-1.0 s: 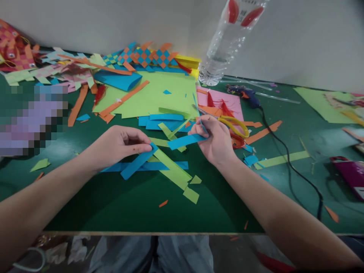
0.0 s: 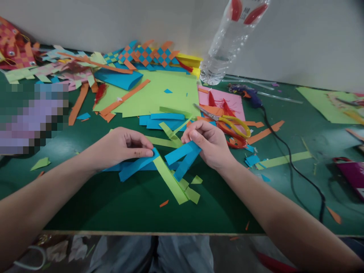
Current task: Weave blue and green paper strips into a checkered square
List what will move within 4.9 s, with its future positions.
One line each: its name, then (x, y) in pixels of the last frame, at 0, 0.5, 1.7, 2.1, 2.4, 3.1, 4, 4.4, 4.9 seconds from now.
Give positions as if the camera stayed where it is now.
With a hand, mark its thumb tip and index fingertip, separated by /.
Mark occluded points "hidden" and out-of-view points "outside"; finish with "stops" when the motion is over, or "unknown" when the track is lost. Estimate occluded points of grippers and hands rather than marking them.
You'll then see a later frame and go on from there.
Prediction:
folded green paper strip: (170, 180) (170, 181) (170, 182) (170, 182) (169, 183) (169, 182) (171, 183) (171, 189) (171, 161)
folded blue paper strip: (137, 165) (136, 166) (137, 168) (137, 168) (136, 169) (137, 168) (138, 169) (135, 170) (126, 154)
folded blue paper strip: (185, 156) (183, 158) (182, 161) (182, 161) (182, 161) (182, 161) (176, 163) (174, 164) (163, 136)
left hand: (153, 156)/(148, 155) (156, 157)/(150, 156) (157, 158)/(152, 159) (156, 159)/(152, 160) (156, 159)/(154, 161) (156, 159)/(154, 159) (157, 160)/(153, 160) (158, 161)/(155, 161) (148, 140)/(137, 136)
right hand: (189, 132)/(187, 135) (182, 136)/(184, 138) (174, 140)/(179, 143) (179, 138)/(181, 141) (181, 136)/(182, 139) (178, 140)/(179, 141) (171, 149)/(176, 150) (168, 152)/(171, 150) (184, 129)/(180, 121)

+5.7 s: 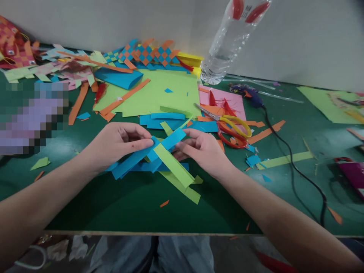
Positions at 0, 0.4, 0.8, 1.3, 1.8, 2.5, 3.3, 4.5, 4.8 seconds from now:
folded green paper strip: (173, 166) (174, 166) (173, 166) (173, 175) (176, 173) (178, 171) (176, 171) (178, 174) (178, 176)
folded blue paper strip: (133, 160) (136, 162) (136, 163) (138, 167) (141, 168) (141, 167) (141, 167) (141, 171) (141, 172)
folded blue paper strip: (168, 143) (172, 145) (172, 148) (172, 152) (171, 157) (161, 169) (151, 174) stops
left hand: (156, 145)/(148, 144) (158, 150)/(151, 149) (155, 150)/(149, 150) (152, 156)/(148, 155) (154, 155)/(149, 154) (156, 154)/(150, 153) (158, 155)/(150, 154) (159, 156)/(151, 158) (159, 157)/(153, 159)
right hand: (169, 146)/(170, 138) (172, 142)/(171, 143) (175, 144)/(171, 147) (180, 145)/(173, 147) (180, 150)/(167, 146) (170, 160)/(159, 149) (162, 158)/(159, 167) (162, 157)/(169, 173) (163, 158)/(167, 176)

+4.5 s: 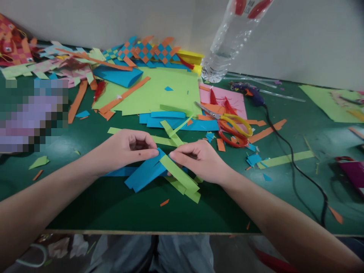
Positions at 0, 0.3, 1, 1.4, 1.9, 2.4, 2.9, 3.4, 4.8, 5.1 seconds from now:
folded green paper strip: (179, 174) (179, 175) (173, 159) (174, 157) (174, 158) (174, 157) (174, 157) (177, 166) stops
folded blue paper strip: (141, 171) (141, 171) (142, 164) (143, 162) (143, 162) (144, 162) (143, 162) (142, 165) stops
folded blue paper strip: (151, 174) (151, 175) (153, 169) (154, 166) (153, 168) (153, 168) (151, 168) (150, 172) stops
left hand: (160, 155)/(152, 157) (160, 155)/(153, 158) (158, 147)/(150, 150) (157, 144)/(151, 146) (159, 144)/(150, 146) (160, 143)/(150, 146) (161, 144)/(152, 146) (163, 149)/(152, 152) (162, 154)/(138, 157) (163, 153)/(140, 157)
right hand: (164, 156)/(170, 172) (164, 157)/(169, 175) (164, 159)/(162, 144) (167, 156)/(165, 144) (166, 157)/(165, 144) (167, 157)/(166, 145) (166, 157)/(166, 148) (164, 157)/(167, 159) (166, 160)/(169, 165) (166, 160)/(169, 164)

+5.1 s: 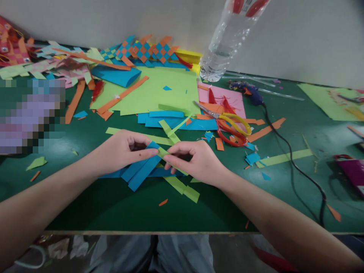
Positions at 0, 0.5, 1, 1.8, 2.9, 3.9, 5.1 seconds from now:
folded green paper strip: (173, 164) (173, 161) (172, 160) (172, 159) (171, 157) stops
folded blue paper strip: (136, 166) (134, 164) (132, 163) (133, 162) (133, 162) (129, 160) (129, 160)
folded blue paper strip: (144, 172) (143, 170) (141, 169) (142, 168) (141, 167) (138, 164) (137, 166)
folded blue paper strip: (167, 114) (167, 114) (167, 114) (170, 120) (170, 124) (184, 107) (189, 139)
left hand: (159, 152)/(135, 157) (157, 149)/(143, 156) (155, 146)/(139, 152) (156, 146)/(143, 153) (156, 146)/(141, 153) (154, 144)/(143, 150) (151, 145)/(138, 149)
right hand: (161, 159)/(165, 164) (177, 139)/(176, 145) (179, 132)/(176, 120) (180, 131)/(178, 128) (176, 135)/(176, 131) (197, 125)/(194, 118) (200, 123)/(196, 121)

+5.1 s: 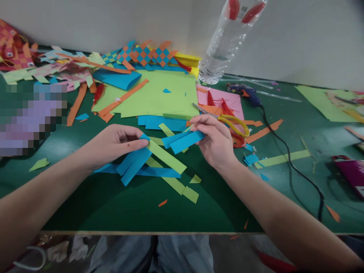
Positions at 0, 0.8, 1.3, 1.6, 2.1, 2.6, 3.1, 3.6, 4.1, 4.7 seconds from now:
folded green paper strip: (167, 157) (167, 163) (166, 158) (166, 155) (166, 155) (166, 155) (166, 155) (166, 157) (168, 161) (172, 169)
folded blue paper strip: (185, 140) (187, 149) (199, 157) (195, 163) (195, 162) (197, 163) (194, 162) (189, 155) (178, 164) (166, 165)
left hand: (150, 146)/(138, 150) (151, 150)/(139, 154) (151, 145)/(138, 150) (152, 144)/(136, 149) (151, 143)/(139, 149) (151, 145)/(136, 149) (152, 145)/(137, 149) (152, 145)/(141, 151) (155, 151)/(140, 154) (157, 152)/(137, 156)
right hand: (196, 126)/(192, 123) (192, 122)/(191, 119) (196, 124)/(194, 124) (191, 131)/(188, 130) (192, 131)/(188, 131) (192, 131)/(189, 131) (190, 131)/(187, 131) (189, 128)/(186, 130) (179, 133)/(176, 138) (167, 150)/(165, 144)

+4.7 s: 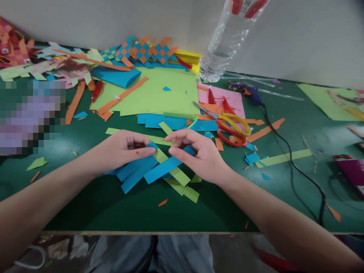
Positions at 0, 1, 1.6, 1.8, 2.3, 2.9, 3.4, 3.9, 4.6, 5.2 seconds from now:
folded green paper strip: (173, 170) (170, 150) (174, 152) (174, 152) (174, 153) (174, 151) (173, 144) (174, 146) (158, 140) (161, 143)
folded blue paper strip: (132, 166) (129, 158) (129, 158) (131, 158) (132, 160) (133, 161) (133, 160) (134, 159) (136, 160) (140, 162)
folded blue paper strip: (139, 173) (138, 162) (138, 163) (139, 164) (141, 165) (143, 164) (143, 163) (144, 164) (146, 163) (149, 165)
folded blue paper strip: (167, 166) (164, 148) (164, 154) (162, 156) (160, 161) (160, 159) (159, 157) (158, 158) (159, 160) (160, 163)
left hand: (158, 152)/(136, 156) (151, 138)/(142, 145) (152, 139)/(141, 146) (155, 140)/(143, 146) (155, 140)/(143, 147) (154, 137)/(142, 146) (156, 135)/(144, 143) (158, 138)/(145, 146) (155, 137)/(141, 148) (159, 144)/(146, 155)
right hand: (168, 150)/(166, 143) (178, 132)/(182, 128) (177, 138)/(175, 140) (175, 138)/(175, 144) (170, 146)/(176, 148) (171, 144)/(178, 139) (168, 149)/(169, 141) (167, 150)/(168, 142) (165, 148)/(168, 148) (164, 152)/(172, 153)

